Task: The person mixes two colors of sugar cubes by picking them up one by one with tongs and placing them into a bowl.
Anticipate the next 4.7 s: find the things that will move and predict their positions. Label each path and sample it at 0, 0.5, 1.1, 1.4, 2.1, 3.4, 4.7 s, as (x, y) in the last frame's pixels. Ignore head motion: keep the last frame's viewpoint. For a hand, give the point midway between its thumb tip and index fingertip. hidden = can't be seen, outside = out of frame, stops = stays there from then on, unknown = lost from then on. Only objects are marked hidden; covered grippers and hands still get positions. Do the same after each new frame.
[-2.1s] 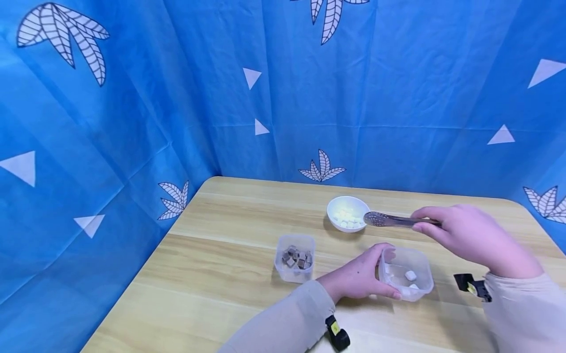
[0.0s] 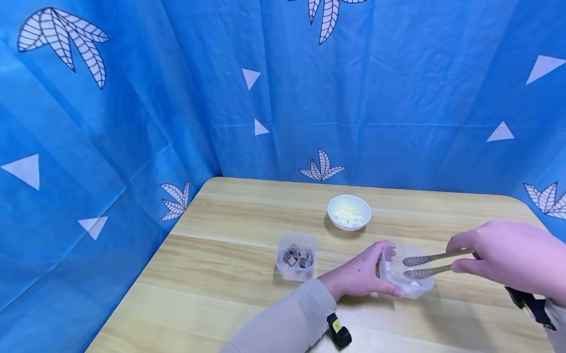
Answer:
metal tongs: (438, 263) (432, 265) (427, 261) (416, 259) (425, 262) (414, 235) (395, 214)
white sugar cube: (411, 273) (411, 273) (408, 267) (406, 267) (401, 267) (375, 232) hidden
right hand: (448, 265) (438, 269) (432, 265) (423, 266) (433, 268) (428, 241) (405, 219)

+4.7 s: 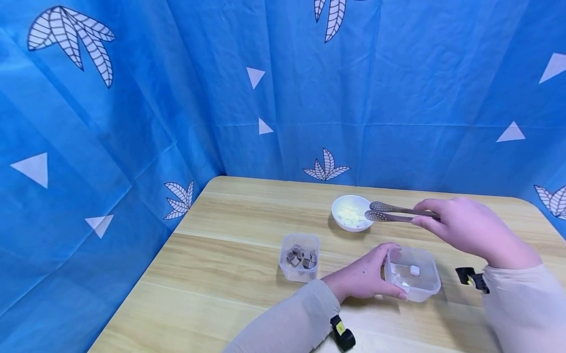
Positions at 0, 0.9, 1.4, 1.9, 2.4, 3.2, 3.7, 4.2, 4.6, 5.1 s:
metal tongs: (401, 214) (440, 253) (437, 276) (429, 272) (434, 257) (408, 219) (394, 204) (400, 205) (412, 211) (453, 251)
white sugar cube: (405, 285) (405, 285) (402, 277) (400, 268) (398, 260) (371, 218) (363, 205) hidden hidden hidden
right hand: (411, 219) (451, 258) (443, 280) (439, 277) (447, 261) (420, 224) (403, 208) (408, 208) (421, 216) (462, 254)

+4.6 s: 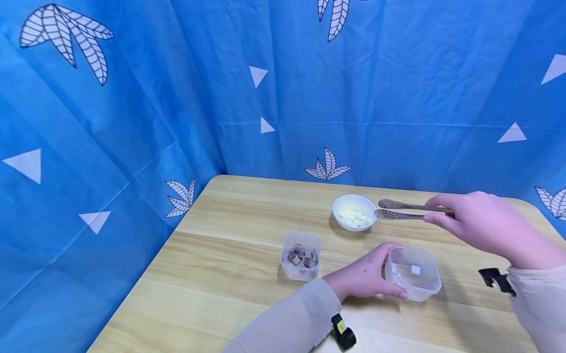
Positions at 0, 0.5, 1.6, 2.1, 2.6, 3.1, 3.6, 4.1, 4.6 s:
metal tongs: (413, 211) (454, 250) (432, 268) (434, 255) (406, 215) (393, 205) (406, 209) (429, 209) (407, 204)
white sugar cube: (416, 270) (416, 270) (411, 271) (401, 256) (374, 213) hidden hidden hidden hidden
left hand: (403, 270) (402, 271) (403, 271) (402, 270) (402, 270) (402, 270) (401, 267) (392, 262) (350, 254)
right hand: (422, 216) (463, 254) (442, 276) (445, 260) (418, 221) (401, 208) (413, 213) (443, 215) (417, 212)

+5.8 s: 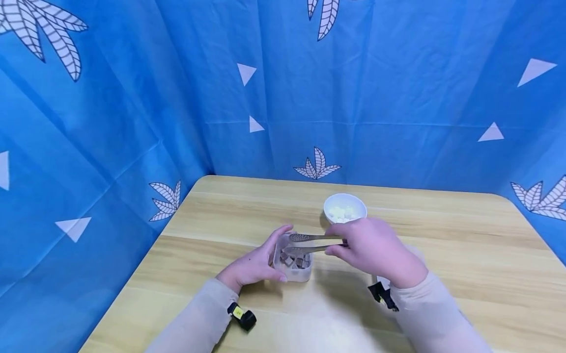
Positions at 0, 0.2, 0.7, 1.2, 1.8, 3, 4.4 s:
metal tongs: (317, 243) (313, 244) (312, 245) (312, 244) (355, 210) (385, 204) (307, 253)
brown sugar cube: hidden hidden hidden (291, 246) (328, 207) (355, 212) (355, 212)
right hand: (322, 246) (319, 250) (316, 250) (318, 249) (362, 217) (389, 210) (312, 258)

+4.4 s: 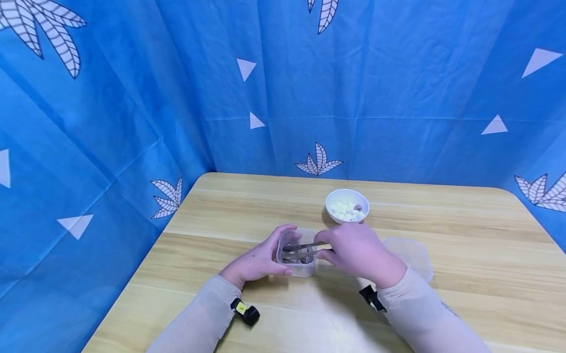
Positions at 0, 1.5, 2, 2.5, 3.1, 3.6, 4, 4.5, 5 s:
metal tongs: (309, 249) (371, 203) (371, 204) (353, 212) (316, 241) (309, 248) (308, 250) (315, 241) (334, 222)
brown sugar cube: hidden hidden hidden hidden hidden hidden (288, 255) (289, 248) (305, 227)
right hand: (314, 253) (380, 209) (381, 210) (361, 217) (323, 242) (313, 254) (313, 256) (322, 244) (341, 225)

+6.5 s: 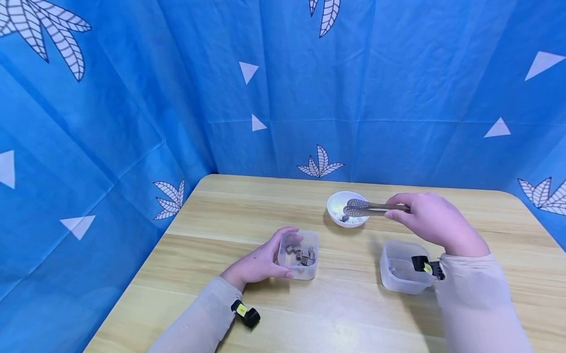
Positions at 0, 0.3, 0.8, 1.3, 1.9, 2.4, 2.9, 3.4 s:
metal tongs: (376, 209) (368, 211) (334, 232) (313, 243) (310, 247) (321, 236) (360, 210) (378, 210)
brown sugar cube: hidden hidden hidden hidden (291, 252) (296, 239) (330, 209) (349, 211)
right hand: (383, 212) (376, 215) (341, 232) (319, 247) (316, 252) (327, 239) (368, 215) (386, 214)

